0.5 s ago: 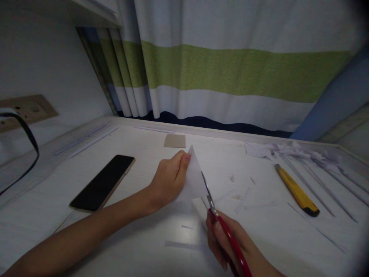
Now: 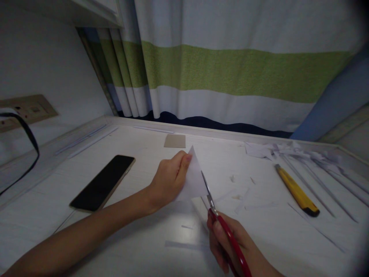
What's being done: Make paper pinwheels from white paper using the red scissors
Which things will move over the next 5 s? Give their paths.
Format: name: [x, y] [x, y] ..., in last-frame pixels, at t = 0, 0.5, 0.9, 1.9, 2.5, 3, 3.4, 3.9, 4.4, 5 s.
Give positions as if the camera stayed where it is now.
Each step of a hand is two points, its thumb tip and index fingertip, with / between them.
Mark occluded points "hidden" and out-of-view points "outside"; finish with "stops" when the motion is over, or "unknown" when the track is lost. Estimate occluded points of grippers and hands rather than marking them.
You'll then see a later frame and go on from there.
folded white paper: [194, 178] [194, 178] [195, 179] [196, 183] [196, 183] [196, 185] [197, 186] [198, 187] stops
left hand: [191, 157]/[185, 172] [191, 158]/[186, 172] [191, 158]/[187, 173] [193, 160]/[188, 175] [193, 162]/[188, 177] [193, 162]/[188, 177] [194, 163]/[189, 178] [195, 164]/[189, 179] [198, 166]/[190, 180] [198, 166]/[190, 181]
right hand: [211, 220]/[207, 238] [211, 220]/[210, 242] [212, 223]/[212, 244] [211, 217]/[208, 236] [210, 218]/[208, 240] [210, 226]/[213, 241] stops

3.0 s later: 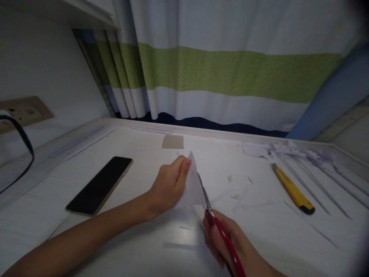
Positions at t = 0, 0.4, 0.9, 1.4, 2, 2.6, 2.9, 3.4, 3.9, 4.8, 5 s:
red-handled scissors: [217, 222] [217, 220] [218, 219] [219, 219] [218, 218] [219, 217] [219, 217] [218, 216] [216, 214] [218, 218] [219, 219]
folded white paper: [193, 185] [194, 186] [195, 187] [195, 189] [195, 189] [196, 191] [196, 191] [196, 191] [196, 193] [197, 197] [198, 198]
left hand: [190, 163]/[185, 178] [191, 164]/[186, 178] [192, 164]/[186, 180] [195, 166]/[187, 181] [195, 167]/[187, 181] [196, 168]/[188, 182] [196, 168]/[187, 183] [196, 168]/[187, 183] [196, 168]/[189, 183] [196, 170]/[188, 185] [196, 171]/[187, 188]
right hand: [207, 226]/[210, 241] [207, 226]/[209, 239] [207, 223]/[209, 237] [208, 217]/[211, 238] [206, 217]/[210, 238] [207, 221]/[213, 238] [205, 220]/[213, 236] [205, 213]/[211, 233] [204, 213]/[209, 232] [210, 220]/[211, 236] [208, 223]/[210, 237]

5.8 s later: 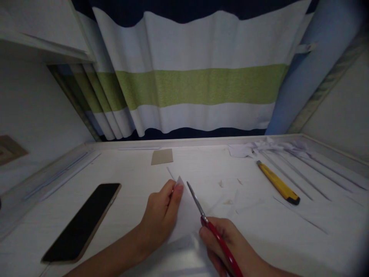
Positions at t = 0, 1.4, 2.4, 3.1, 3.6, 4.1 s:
red-handled scissors: [210, 228] [207, 185] [201, 185] [208, 187] stops
folded white paper: [187, 215] [175, 198] [175, 197] [181, 187] [190, 204] [191, 211]
left hand: [182, 187]/[176, 205] [175, 178]/[171, 189] [174, 172]/[181, 183] [174, 183]/[182, 180] [184, 201]/[189, 185] [186, 207]/[189, 197]
right hand: [194, 227]/[207, 248] [206, 190]/[207, 187] [202, 189]/[200, 182] [185, 204]/[187, 184] [203, 200]/[199, 194] [204, 199]/[201, 198]

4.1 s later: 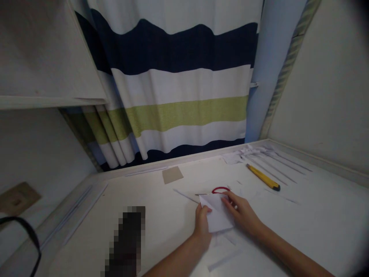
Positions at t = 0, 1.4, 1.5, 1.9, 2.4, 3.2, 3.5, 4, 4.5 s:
folded white paper: [216, 212] [228, 215] [226, 212] [228, 211] [240, 219] [232, 219] [233, 225] [233, 228] [237, 236]
left hand: [212, 210]/[210, 203] [229, 222]/[225, 215] [228, 222]/[225, 214] [224, 215]/[225, 212] [236, 224]/[233, 221] [233, 222]/[228, 215] [231, 222]/[228, 217] [230, 219]/[226, 216] [238, 231]/[234, 226]

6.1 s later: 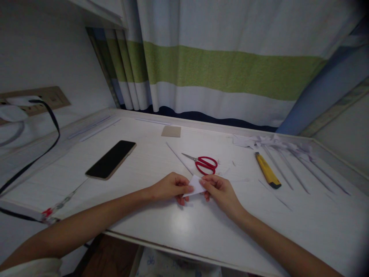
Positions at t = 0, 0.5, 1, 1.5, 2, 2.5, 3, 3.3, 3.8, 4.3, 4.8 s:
folded white paper: [195, 186] [195, 188] [197, 198] [199, 196] [198, 190] [197, 188] [196, 181] [197, 180] [195, 178] [196, 180] [197, 182]
left hand: [196, 190]/[190, 198] [197, 192]/[189, 201] [196, 201]/[189, 209] [195, 200]/[191, 206] [195, 195]/[192, 200] [195, 189]/[190, 197] [191, 180]/[185, 190] [192, 181]/[187, 190] [192, 179]/[188, 186] [193, 181]/[186, 189] [193, 184]/[188, 192]
right hand: [200, 181]/[200, 184] [200, 181]/[200, 186] [198, 187]/[199, 193] [198, 185]/[201, 191] [200, 183]/[203, 189] [202, 182]/[201, 186] [208, 169]/[204, 181] [203, 179]/[207, 187] [203, 180]/[204, 192] [203, 181]/[207, 190] [211, 169]/[206, 181]

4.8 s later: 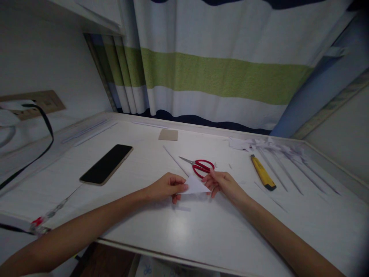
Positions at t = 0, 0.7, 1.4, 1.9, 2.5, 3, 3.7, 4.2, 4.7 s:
red-handled scissors: [199, 165] [197, 166] [207, 184] [204, 194] [206, 193] [207, 194] [207, 194] [208, 195] [211, 177]
folded white paper: [195, 185] [188, 187] [184, 188] [180, 191] [181, 190] [180, 191] [180, 191] [179, 193] [186, 182]
left hand: [190, 188]/[185, 196] [188, 178]/[185, 188] [186, 180]/[187, 188] [183, 180]/[186, 187] [183, 180]/[186, 187] [183, 181]/[186, 187] [183, 181]/[186, 188] [183, 183]/[186, 188] [179, 178]/[191, 171]
right hand: [208, 172]/[203, 185] [199, 169]/[198, 164] [209, 189]/[204, 189] [205, 208]/[203, 198] [206, 207]/[204, 198] [213, 208]/[203, 199] [207, 199]/[203, 200] [201, 200]/[204, 201] [210, 179]/[212, 177]

